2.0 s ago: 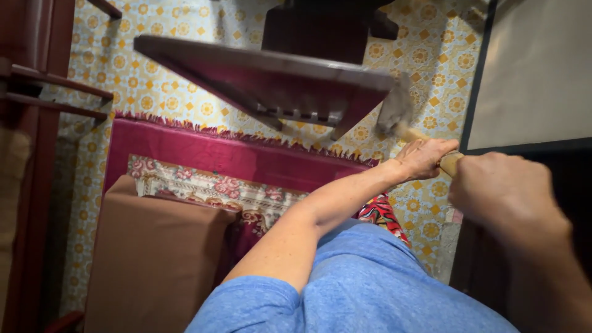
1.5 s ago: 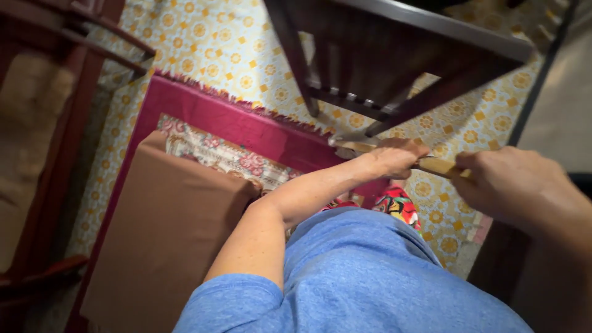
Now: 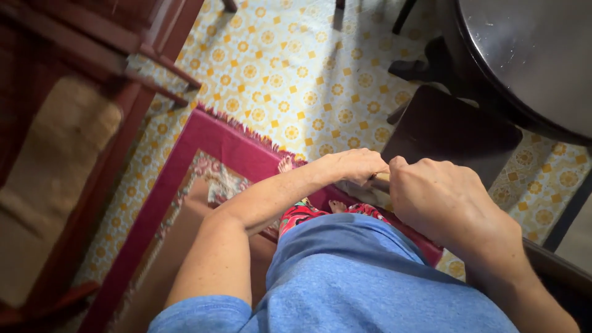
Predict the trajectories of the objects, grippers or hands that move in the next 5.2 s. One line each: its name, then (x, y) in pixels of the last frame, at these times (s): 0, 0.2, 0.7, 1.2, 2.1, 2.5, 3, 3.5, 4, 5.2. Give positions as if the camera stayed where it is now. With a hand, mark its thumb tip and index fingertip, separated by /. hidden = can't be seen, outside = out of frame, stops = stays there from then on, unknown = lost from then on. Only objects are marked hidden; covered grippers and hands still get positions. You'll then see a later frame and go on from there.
bamboo-handled rag mop: (379, 181) (353, 149) (287, 81) (271, 128) (242, 210) (267, 94) (254, 52) (316, 23) outside outside
left hand: (369, 183)/(386, 181) (352, 157)/(363, 157) (317, 100)/(332, 95) (303, 125)/(314, 121) (241, 228)/(263, 237) (265, 123)/(275, 128) (259, 101)/(272, 100) (308, 72)/(322, 70) (343, 35)/(366, 26) outside
right hand: (402, 182)/(409, 190) (362, 135)/(368, 141) (272, 25)/(290, 34) (268, 73)/(273, 82) (181, 207)/(198, 218) (208, 124)/(223, 130) (205, 88)/(220, 90) (278, 63)/(288, 63) (336, 30)/(357, 26) outside

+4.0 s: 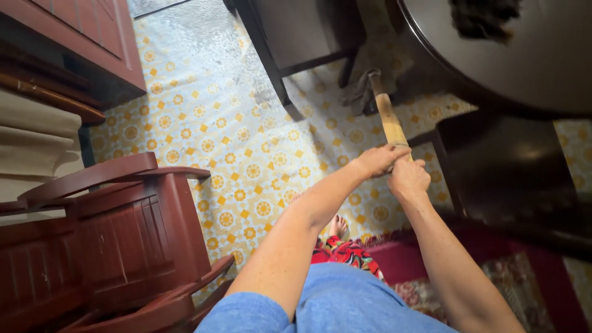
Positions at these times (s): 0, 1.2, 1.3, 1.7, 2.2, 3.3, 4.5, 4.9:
bamboo-handled rag mop: (389, 120) (366, 3) (368, 4) (369, 44) (344, 93) (323, 124) outside outside
left hand: (393, 168)/(410, 150) (337, 77)/(348, 46) (334, 78)/(346, 48) (343, 89)/(362, 64) (335, 138)/(364, 120) (341, 151)/(349, 136) (189, 30)/(196, 11) outside
right hand: (392, 174)/(406, 157) (367, 38)/(374, 29) (368, 47)/(376, 40) (360, 92)/(367, 91) (340, 135)/(334, 134) (353, 142)/(340, 130) (152, 15)/outside outside

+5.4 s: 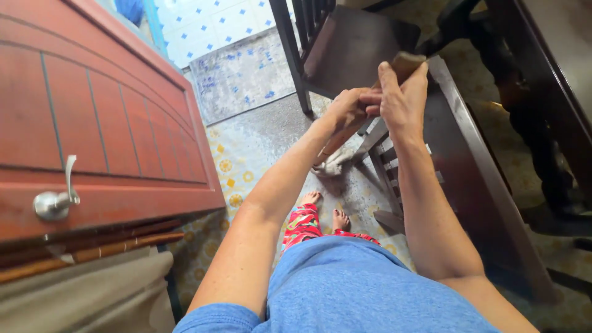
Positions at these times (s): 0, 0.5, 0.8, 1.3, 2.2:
bamboo-handled rag mop: (352, 125) (378, 72) (417, 119) (460, 236) outside
left hand: (374, 114)/(376, 106) (390, 94)/(380, 73) (398, 152)/(392, 125) (422, 240)/(431, 222) outside
right hand: (383, 65)/(398, 66) (403, 28)/(410, 33) (434, 103)/(433, 108) (482, 251)/(468, 250) outside

